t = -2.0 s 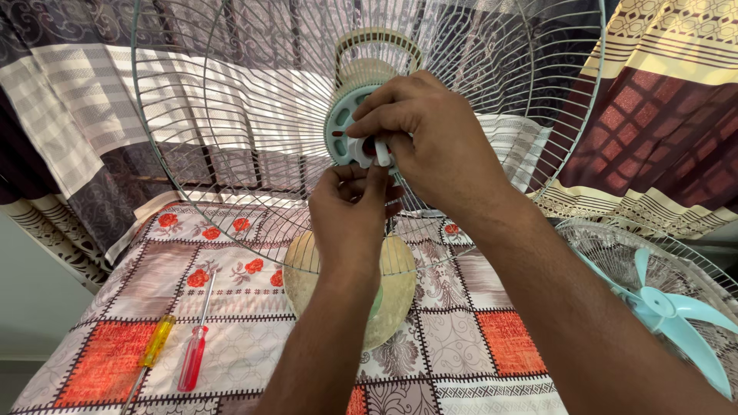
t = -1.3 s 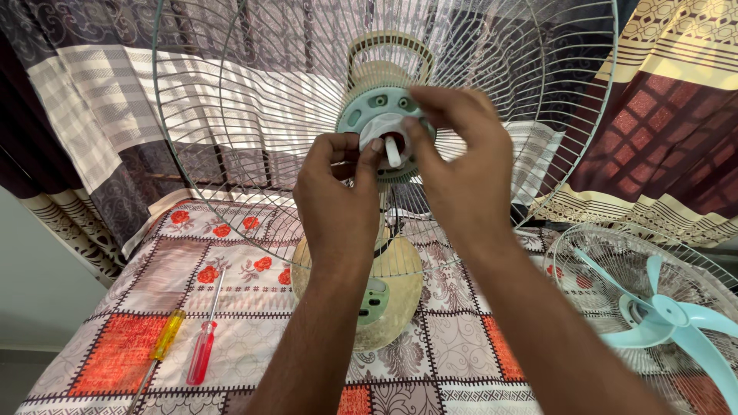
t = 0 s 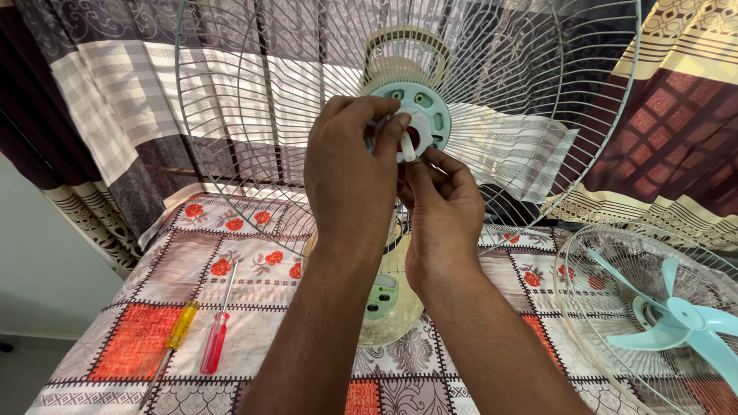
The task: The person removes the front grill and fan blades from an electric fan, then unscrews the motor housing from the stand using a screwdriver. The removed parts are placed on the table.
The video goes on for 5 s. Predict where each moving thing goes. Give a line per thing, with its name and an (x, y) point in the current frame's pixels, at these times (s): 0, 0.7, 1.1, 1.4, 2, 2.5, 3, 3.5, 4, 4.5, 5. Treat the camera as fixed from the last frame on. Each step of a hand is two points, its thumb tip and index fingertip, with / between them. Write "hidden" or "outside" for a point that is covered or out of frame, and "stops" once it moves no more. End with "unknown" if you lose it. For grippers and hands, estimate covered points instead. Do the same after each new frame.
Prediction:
white plastic lock nut: (407, 135) (404, 137) (399, 137) (397, 137) (394, 141) (392, 140) (400, 135) stops
left hand: (403, 117)/(393, 111) (389, 131)/(380, 119) (380, 141)/(371, 137) (382, 150)/(370, 150) (406, 168)/(405, 172) (375, 156)/(368, 155) (382, 136)/(373, 129) (374, 127)/(377, 109) (388, 123)/(395, 108) (380, 129)/(380, 112) (374, 139)/(370, 129)
right hand: (417, 162)/(424, 155) (420, 154)/(428, 141) (419, 143)/(423, 127) (413, 127)/(415, 110) (402, 126)/(382, 120) (405, 131)/(380, 138) (412, 124)/(397, 110) (422, 169)/(423, 157) (416, 160)/(419, 151) (418, 153)/(423, 140) (419, 145)/(421, 121)

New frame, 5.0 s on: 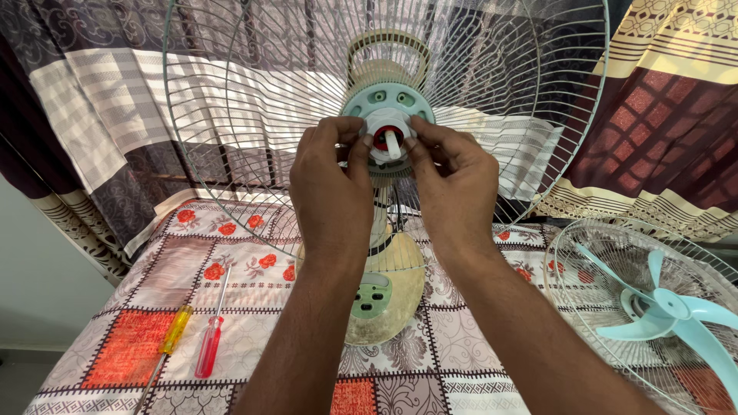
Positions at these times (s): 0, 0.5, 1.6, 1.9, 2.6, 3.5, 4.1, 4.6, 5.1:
left hand: (363, 140)/(359, 130) (371, 152)/(361, 148) (368, 143)/(361, 148) (368, 140)/(354, 146) (394, 121)/(393, 111) (369, 141)/(357, 134) (379, 160)/(367, 159) (384, 160)/(371, 161) (386, 155)/(370, 163)
right hand: (407, 145)/(408, 122) (406, 128)/(395, 108) (424, 119)/(429, 106) (404, 162)/(411, 159) (401, 159)/(412, 150) (408, 141)/(414, 122) (392, 128)/(375, 115) (419, 139)/(444, 112) (403, 158)/(412, 147)

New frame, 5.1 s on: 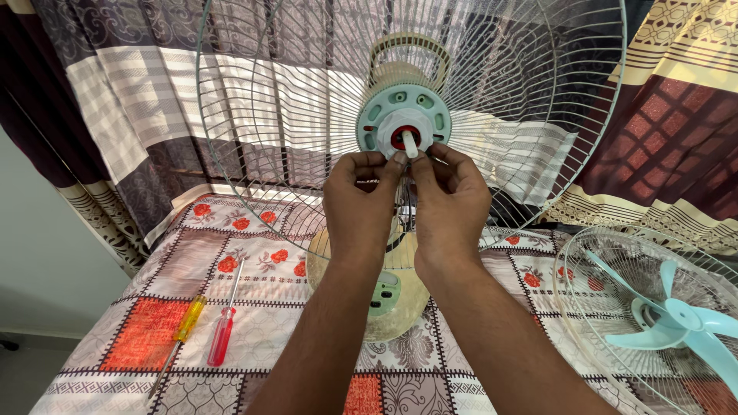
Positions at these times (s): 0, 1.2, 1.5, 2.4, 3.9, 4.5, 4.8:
left hand: (403, 154)/(386, 162) (406, 117)/(408, 106) (396, 119)/(397, 106) (383, 133)/(377, 129) (399, 157)/(395, 164) (396, 120)/(387, 111) (405, 113)/(404, 107)
right hand: (419, 158)/(428, 147) (423, 150)/(426, 140) (424, 144)/(431, 131) (417, 134)/(416, 116) (417, 157)/(429, 146) (417, 153)/(430, 141) (419, 154)/(432, 139)

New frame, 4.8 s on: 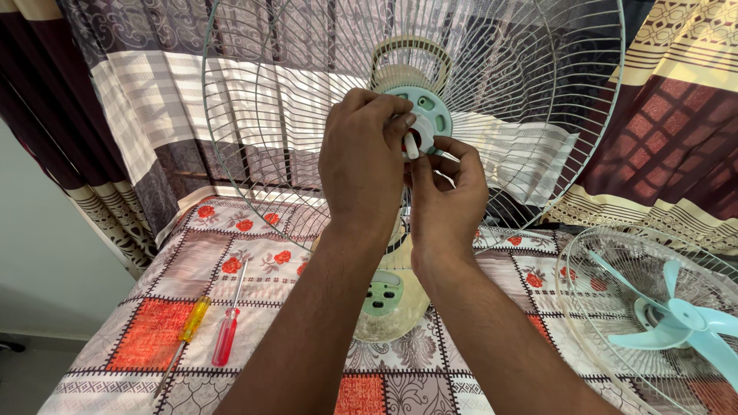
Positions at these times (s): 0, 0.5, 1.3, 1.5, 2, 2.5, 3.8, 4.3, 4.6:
white plastic lock nut: (411, 136) (407, 136) (403, 137) (402, 138) (398, 141) (395, 141) (412, 136) (410, 137) (407, 138)
left hand: (405, 114)/(404, 109) (395, 123)/(393, 113) (385, 134)/(376, 131) (382, 141)/(376, 141) (398, 164)/(390, 171) (392, 155)/(410, 172) (405, 120)/(409, 111) (404, 118)/(401, 114) (398, 121)/(393, 112)
right hand: (419, 155)/(432, 140) (421, 152)/(430, 131) (421, 139)/(418, 115) (421, 135)/(413, 111) (399, 129)/(388, 114) (396, 128)/(377, 114) (420, 157)/(434, 151) (422, 153)/(430, 142) (421, 149)/(428, 138)

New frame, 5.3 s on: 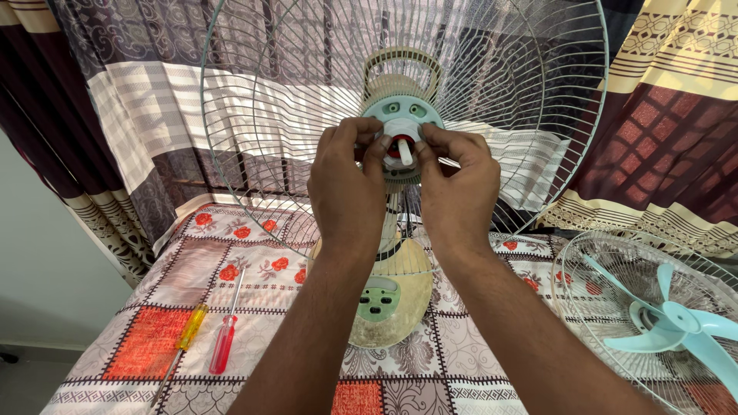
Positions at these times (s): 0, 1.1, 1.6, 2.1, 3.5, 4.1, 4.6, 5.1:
left hand: (382, 139)/(375, 132) (396, 166)/(390, 177) (377, 157)/(369, 165) (428, 135)/(419, 126) (382, 151)/(367, 146) (392, 169)/(388, 174) (406, 172)/(403, 184) (374, 127)/(368, 127)
right hand: (417, 144)/(420, 131) (387, 141)/(376, 136) (450, 141)/(455, 132) (393, 174)/(394, 181) (417, 145)/(426, 132) (401, 142)/(394, 127) (394, 138)/(378, 126) (440, 167)/(441, 166)

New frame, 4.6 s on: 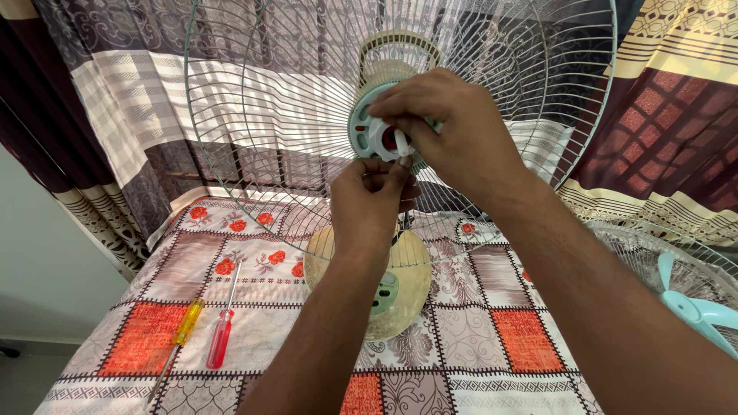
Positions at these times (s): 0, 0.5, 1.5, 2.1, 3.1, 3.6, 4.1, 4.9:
white plastic lock nut: (391, 136) (400, 133) (405, 129) (401, 133) (389, 134) (396, 131) (405, 134) (408, 141)
left hand: (405, 159)/(402, 171) (372, 110)/(364, 111) (412, 116)/(410, 105) (381, 124)/(374, 121) (405, 157)/(387, 166) (370, 128)/(363, 133) (417, 112)/(417, 100) (412, 122)/(409, 113)
right hand: (393, 123)/(376, 110) (440, 153)/(442, 153) (390, 151)/(377, 152) (418, 143)/(427, 145) (389, 123)/(375, 112) (463, 106)/(474, 97) (411, 148)/(386, 147) (418, 147)/(404, 154)

